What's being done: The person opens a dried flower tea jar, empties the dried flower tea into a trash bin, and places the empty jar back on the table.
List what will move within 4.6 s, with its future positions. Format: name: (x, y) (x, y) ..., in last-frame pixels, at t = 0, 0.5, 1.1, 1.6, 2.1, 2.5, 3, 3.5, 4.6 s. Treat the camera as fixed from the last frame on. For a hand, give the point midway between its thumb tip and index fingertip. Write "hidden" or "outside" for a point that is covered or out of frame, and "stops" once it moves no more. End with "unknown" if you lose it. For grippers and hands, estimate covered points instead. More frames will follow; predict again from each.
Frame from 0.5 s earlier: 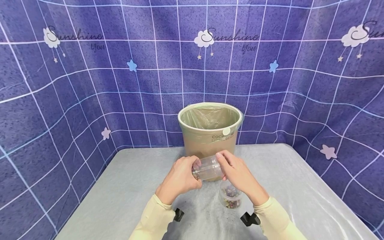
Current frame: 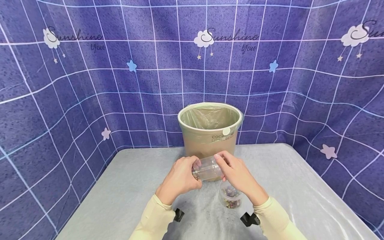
right hand: (210, 158) (210, 158) (209, 158) (209, 159) (209, 161) (210, 162) (211, 164) (212, 165) (214, 167)

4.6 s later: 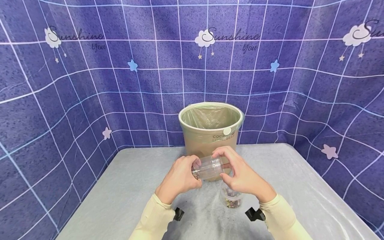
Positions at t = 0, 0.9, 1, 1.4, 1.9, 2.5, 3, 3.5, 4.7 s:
right hand: (214, 167) (212, 161) (212, 159) (213, 155) (211, 156) (211, 158) (210, 159) stops

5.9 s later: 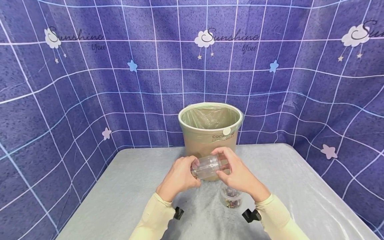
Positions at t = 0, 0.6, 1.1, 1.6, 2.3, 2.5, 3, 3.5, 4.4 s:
clear plastic flower tea jar: (203, 167) (203, 167) (202, 167) (202, 167) (202, 167) (202, 167) (202, 167) (201, 167) (193, 160)
left hand: (194, 175) (194, 175) (194, 175) (194, 175) (194, 175) (194, 175) (194, 175) (192, 173) (185, 168)

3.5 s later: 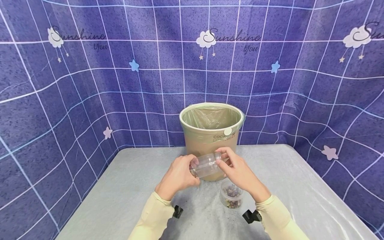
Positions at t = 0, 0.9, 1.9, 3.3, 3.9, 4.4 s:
clear plastic flower tea jar: (202, 167) (194, 160) (182, 155) (167, 149) stops
clear round jar lid: (218, 161) (215, 164) (211, 171) (203, 201) stops
left hand: (193, 173) (186, 168) (174, 162) (161, 157) stops
right hand: (212, 158) (208, 163) (202, 171) (192, 193) (194, 202) (195, 203)

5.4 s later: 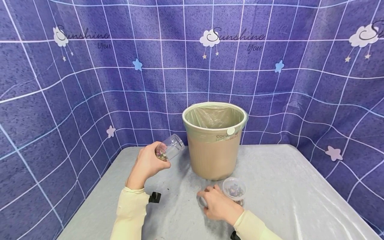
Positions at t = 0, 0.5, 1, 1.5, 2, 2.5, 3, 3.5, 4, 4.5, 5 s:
right hand: (197, 203) (197, 203) (197, 203) (196, 202) (194, 197) (192, 194) (193, 189) (197, 181) (208, 168) (220, 157) (229, 138)

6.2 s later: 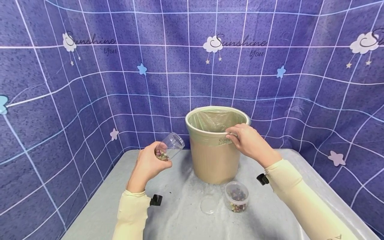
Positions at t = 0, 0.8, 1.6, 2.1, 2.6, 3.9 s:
clear plastic flower tea jar: (170, 147) (173, 139) (184, 111) (190, 106) (195, 105) (202, 107)
left hand: (164, 156) (167, 147) (177, 120) (181, 113) (185, 111) (191, 106)

